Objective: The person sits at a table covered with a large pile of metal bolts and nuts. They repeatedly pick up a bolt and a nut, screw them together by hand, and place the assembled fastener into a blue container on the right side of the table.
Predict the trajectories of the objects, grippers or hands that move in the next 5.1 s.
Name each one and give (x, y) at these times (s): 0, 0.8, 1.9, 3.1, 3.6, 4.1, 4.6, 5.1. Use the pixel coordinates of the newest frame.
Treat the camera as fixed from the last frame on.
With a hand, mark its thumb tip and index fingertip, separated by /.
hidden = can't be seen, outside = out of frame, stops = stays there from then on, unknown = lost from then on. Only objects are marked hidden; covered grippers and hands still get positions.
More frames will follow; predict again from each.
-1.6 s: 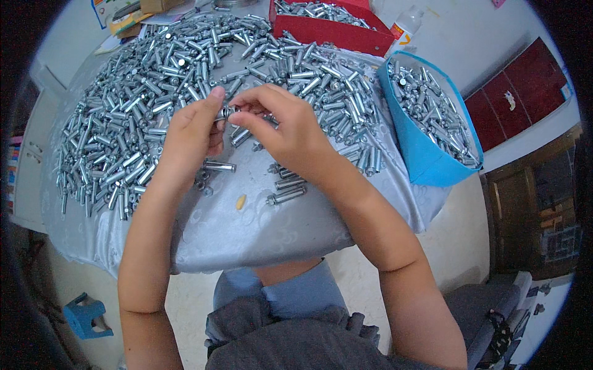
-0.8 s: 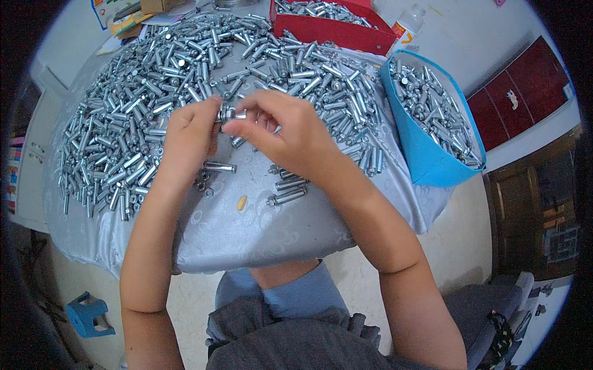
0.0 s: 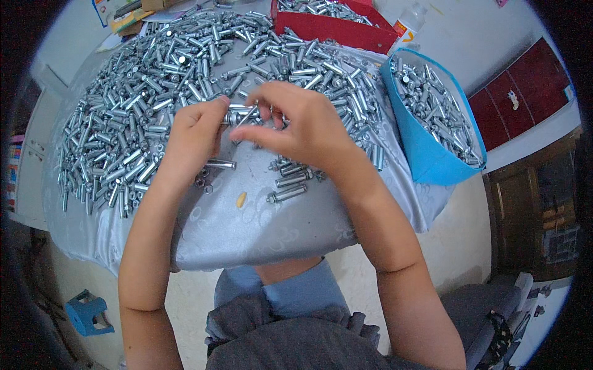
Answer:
silver sleeve anchor bolt: (223, 117) (231, 119) (262, 166) hidden hidden hidden hidden hidden
left hand: (225, 97)/(225, 129) (228, 100)/(226, 135) (258, 164)/(250, 181) (203, 113)/(201, 102) (201, 108)/(197, 104) (197, 89)/(196, 94) (200, 80)/(210, 93) (197, 78)/(208, 93)
right hand: (253, 123)/(257, 109) (246, 137)/(252, 113) (302, 57)/(298, 65) (362, 43)/(352, 49) (340, 62)/(341, 68) (255, 141)/(259, 132) (297, 85)/(304, 82) (334, 71)/(339, 73)

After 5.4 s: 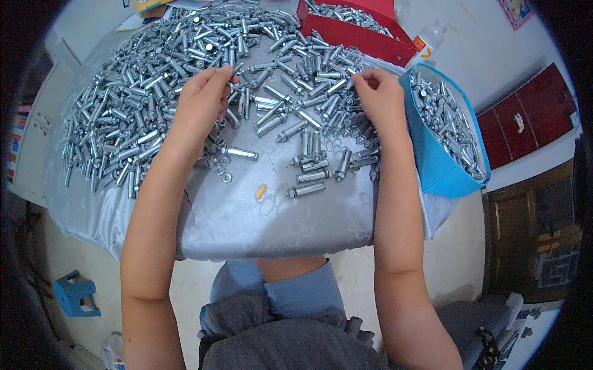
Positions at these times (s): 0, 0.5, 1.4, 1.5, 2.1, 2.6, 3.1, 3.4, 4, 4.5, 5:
silver sleeve anchor bolt: hidden hidden (258, 69) (257, 67) (260, 88) (279, 89) (272, 99) (251, 103) hidden hidden hidden
right hand: (357, 78)/(360, 80) (325, 90)/(328, 89) (289, 77)/(292, 68) (285, 74)/(287, 64) (282, 97)/(277, 85) (289, 98)/(282, 88) (277, 110)/(272, 95) (276, 119)/(271, 81) (289, 104)/(289, 97) (283, 124)/(284, 118) (274, 120)/(265, 111)

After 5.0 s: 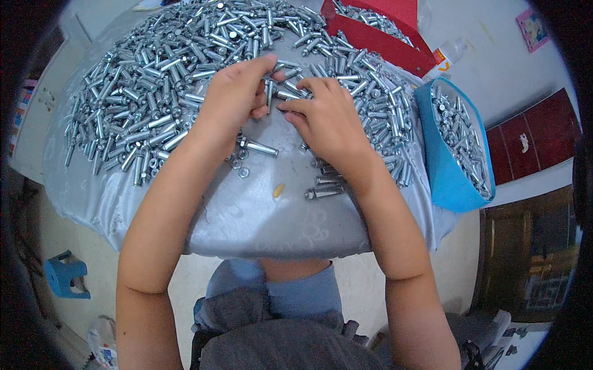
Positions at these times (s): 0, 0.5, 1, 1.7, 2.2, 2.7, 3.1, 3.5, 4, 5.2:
silver sleeve anchor bolt: hidden hidden hidden hidden (303, 97) hidden hidden hidden (278, 85) (212, 61)
small metal washer: (283, 111) hidden hidden (309, 86) (298, 89) hidden hidden hidden hidden hidden
left hand: (273, 57)/(281, 79) (271, 58)/(278, 79) (276, 61)/(278, 84) (286, 75)/(283, 96) (291, 81)/(287, 98) (298, 78)/(290, 105) (296, 74)/(293, 100) (297, 84)/(299, 100) (271, 61)/(275, 78) (223, 47)/(233, 57)
right hand: (296, 117)/(288, 107) (297, 119)/(295, 110) (298, 126)/(301, 117) (313, 92)/(313, 92) (308, 88)/(304, 87) (301, 98)/(299, 89) (303, 100)/(301, 84) (300, 103)/(300, 86) (345, 76)/(341, 69) (335, 53)/(337, 46)

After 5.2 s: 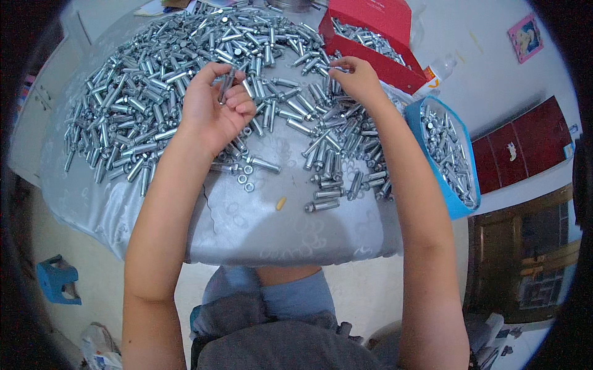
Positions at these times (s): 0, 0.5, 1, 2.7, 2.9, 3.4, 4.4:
silver sleeve anchor bolt: (226, 85) (229, 84) (232, 87) (281, 122) (281, 120) (274, 110) (260, 92)
left hand: (229, 66)/(239, 76) (230, 66)/(241, 77) (238, 67)/(246, 78) (291, 108)/(292, 121) (291, 107)/(291, 121) (302, 107)/(293, 120) (270, 80)/(280, 91)
right hand: (330, 72)/(332, 65) (266, 77)/(270, 70) (265, 70)/(271, 68) (307, 120)/(303, 115) (308, 121)/(306, 117) (313, 120)/(314, 111) (262, 194)/(258, 184)

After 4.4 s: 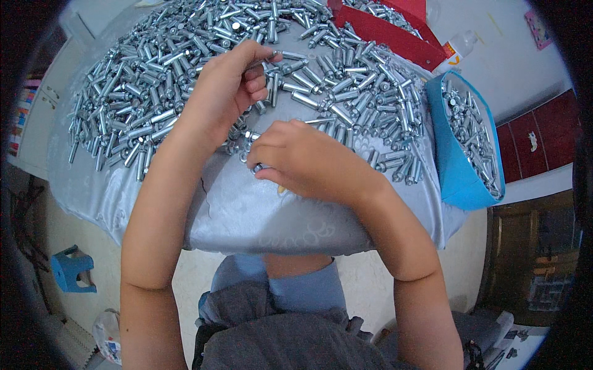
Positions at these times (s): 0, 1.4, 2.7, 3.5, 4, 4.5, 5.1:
silver sleeve anchor bolt: (257, 63) (280, 103) (285, 89) (282, 88) (283, 90) (290, 95) (335, 181)
silver hex nut: (258, 168) (294, 105) (298, 93) (295, 91) (295, 92) (299, 98) hidden
left hand: (267, 49)/(280, 61) (292, 68)/(291, 101) (290, 59)/(286, 86) (290, 57)/(282, 86) (290, 59)/(284, 87) (296, 63)/(286, 89) (328, 184)/(324, 181)
right hand: (264, 176)/(260, 165) (301, 108)/(292, 96) (301, 103)/(305, 88) (303, 103)/(311, 76) (300, 113)/(312, 98) (290, 111)/(307, 127) (409, 54)/(387, 52)

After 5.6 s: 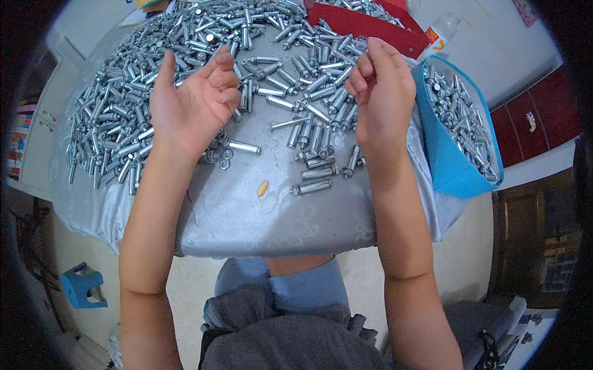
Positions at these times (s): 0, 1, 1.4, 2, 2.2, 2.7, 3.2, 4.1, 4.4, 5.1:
left hand: (175, 49)/(229, 47) (204, 59)/(210, 50) (240, 45)/(239, 38) (276, 11)/(273, 9) (269, 18)/(258, 8) (195, 15)/(190, 13) (252, 18)/(243, 16) (256, 21)/(244, 17) (244, 34)/(237, 38) (245, 24)/(235, 23)
right hand: (376, 42)/(369, 42) (296, 132)/(292, 118) (287, 130)/(290, 121) (282, 131)/(287, 123) stops

